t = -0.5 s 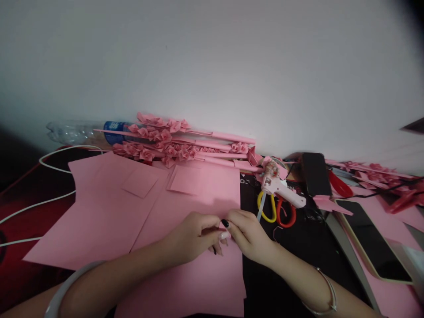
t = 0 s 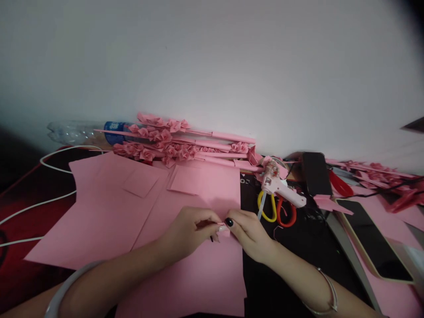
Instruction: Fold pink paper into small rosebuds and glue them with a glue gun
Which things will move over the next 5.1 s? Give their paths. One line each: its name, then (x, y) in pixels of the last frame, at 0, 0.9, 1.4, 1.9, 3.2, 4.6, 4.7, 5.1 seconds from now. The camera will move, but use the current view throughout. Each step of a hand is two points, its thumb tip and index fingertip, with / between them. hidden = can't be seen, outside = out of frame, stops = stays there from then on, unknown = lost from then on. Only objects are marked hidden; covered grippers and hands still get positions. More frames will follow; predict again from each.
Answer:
pink paper rosebud: (224, 230) (223, 217) (222, 212) (222, 213) (219, 216) (219, 222) stops
left hand: (223, 227)/(222, 234) (218, 218)/(223, 219) (216, 216)/(222, 217) (215, 215)/(221, 218) (218, 220)/(214, 215) (220, 226)/(216, 220) (219, 223)/(214, 222) (212, 230)/(211, 232)
right hand: (226, 221)/(233, 234) (227, 216)/(232, 226) (230, 214)/(226, 213) (228, 213)/(224, 217) (227, 217)/(227, 230) (223, 220)/(234, 233) (223, 216)/(236, 230) (224, 226)/(228, 237)

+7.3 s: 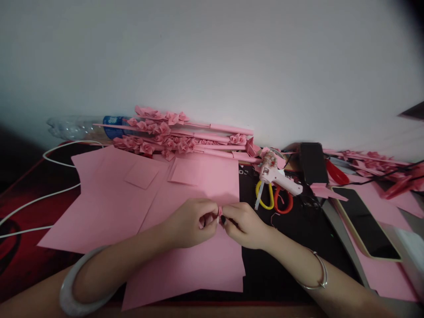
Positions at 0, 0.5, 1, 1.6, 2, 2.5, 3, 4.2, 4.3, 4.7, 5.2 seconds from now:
left hand: (211, 222)/(212, 226) (214, 219)/(215, 225) (218, 215)/(216, 223) (220, 220)/(217, 231) (220, 221)/(218, 228) (217, 218)/(214, 225) (219, 218)/(211, 227) (225, 238)/(212, 230) (226, 238)/(212, 229) (227, 233)/(212, 227) (225, 232)/(219, 232)
right hand: (228, 222)/(226, 229) (229, 218)/(225, 228) (226, 216)/(224, 225) (228, 227)/(227, 232) (221, 220)/(226, 230) (218, 220)/(225, 224) (218, 226)/(227, 226) (219, 228)/(229, 237) (220, 227)/(228, 237) (220, 220)/(221, 239) (221, 213)/(224, 228)

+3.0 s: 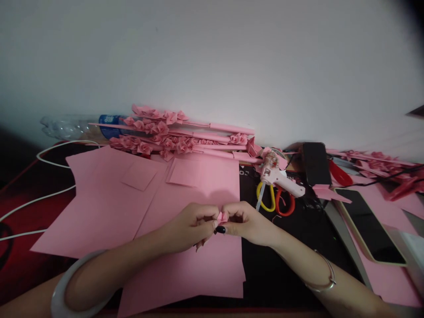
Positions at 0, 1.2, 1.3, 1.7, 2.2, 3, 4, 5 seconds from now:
left hand: (219, 222)/(211, 231) (225, 243)/(211, 235) (226, 242)/(212, 234) (227, 238)/(212, 231) (225, 237)/(219, 236) (225, 233)/(220, 239) (220, 217)/(213, 228) (223, 224)/(213, 235)
right hand: (218, 231)/(227, 230) (219, 233)/(229, 242) (220, 232)/(228, 242) (220, 224)/(221, 244) (221, 218)/(224, 233) (218, 222)/(221, 240) (226, 212)/(215, 207) (223, 220)/(234, 232)

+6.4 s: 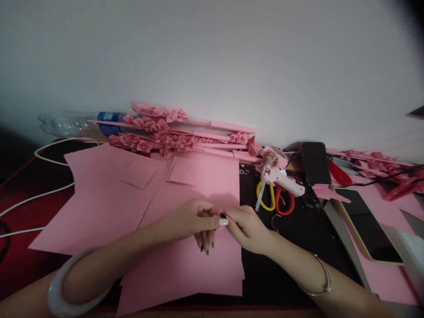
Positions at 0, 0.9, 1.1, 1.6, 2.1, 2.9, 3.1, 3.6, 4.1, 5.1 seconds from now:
pink paper rosebud: (222, 215) (219, 209) (219, 209) (219, 210) (217, 207) (217, 205) (216, 205) (215, 201) (218, 208) (207, 187)
left hand: (229, 223)/(216, 228) (222, 211)/(213, 224) (217, 209)/(210, 223) (212, 207)/(214, 214) (221, 217)/(214, 206) (220, 209)/(219, 202) (218, 209)/(219, 204) (218, 205)/(217, 199) (221, 216)/(220, 202) (211, 193)/(212, 180)
right hand: (224, 218)/(234, 230) (225, 210)/(231, 224) (226, 209)/(228, 226) (223, 208)/(222, 219) (222, 211)/(227, 223) (224, 212)/(226, 223) (224, 212)/(226, 224) (224, 208)/(224, 216) (225, 205)/(226, 209) (274, 180)/(281, 165)

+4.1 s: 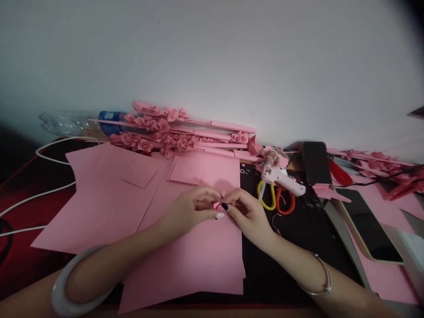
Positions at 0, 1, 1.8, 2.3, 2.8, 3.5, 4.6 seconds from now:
pink paper rosebud: (219, 207) (208, 186) (210, 190) (209, 188) (214, 193) (209, 187) (215, 196)
pale pink glue gun: (277, 174) (275, 168) (278, 177) (256, 192) (256, 191) (263, 181) (255, 199)
left hand: (222, 215)/(221, 201) (212, 193)/(213, 179) (214, 194)/(214, 189) (211, 191)/(210, 186) (215, 198)/(212, 190) (211, 192)/(209, 184) (216, 201)/(217, 195)
right hand: (226, 204)/(227, 208) (275, 179)/(282, 164) (268, 187)/(265, 177) (247, 204)/(237, 191) (247, 202)/(242, 196) (261, 188)/(251, 194) (248, 209)/(249, 212)

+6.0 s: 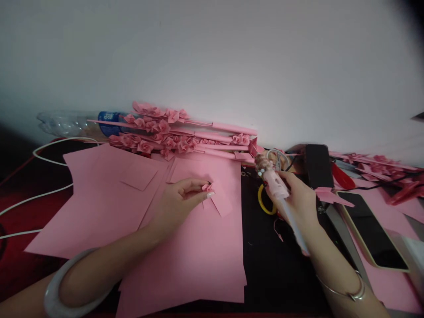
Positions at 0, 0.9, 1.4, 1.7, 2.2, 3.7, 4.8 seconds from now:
pink paper rosebud: (207, 188) (203, 183) (201, 180) (199, 178) (201, 182) (204, 185) (199, 180)
small pink paper strip: (221, 199) (221, 199) (217, 194) (212, 190) (210, 193) (215, 178) (223, 173)
left hand: (211, 192)/(209, 186) (208, 187)/(206, 181) (206, 184)/(204, 178) (204, 182)/(202, 177) (206, 184)/(204, 180) (209, 188)/(208, 183) (204, 182)/(202, 178)
right hand: (268, 187)/(271, 175) (233, 199)/(229, 195) (218, 191)/(226, 200) (216, 191)/(223, 198) (216, 196)/(220, 200) (223, 190)/(213, 192) (232, 183)/(228, 181)

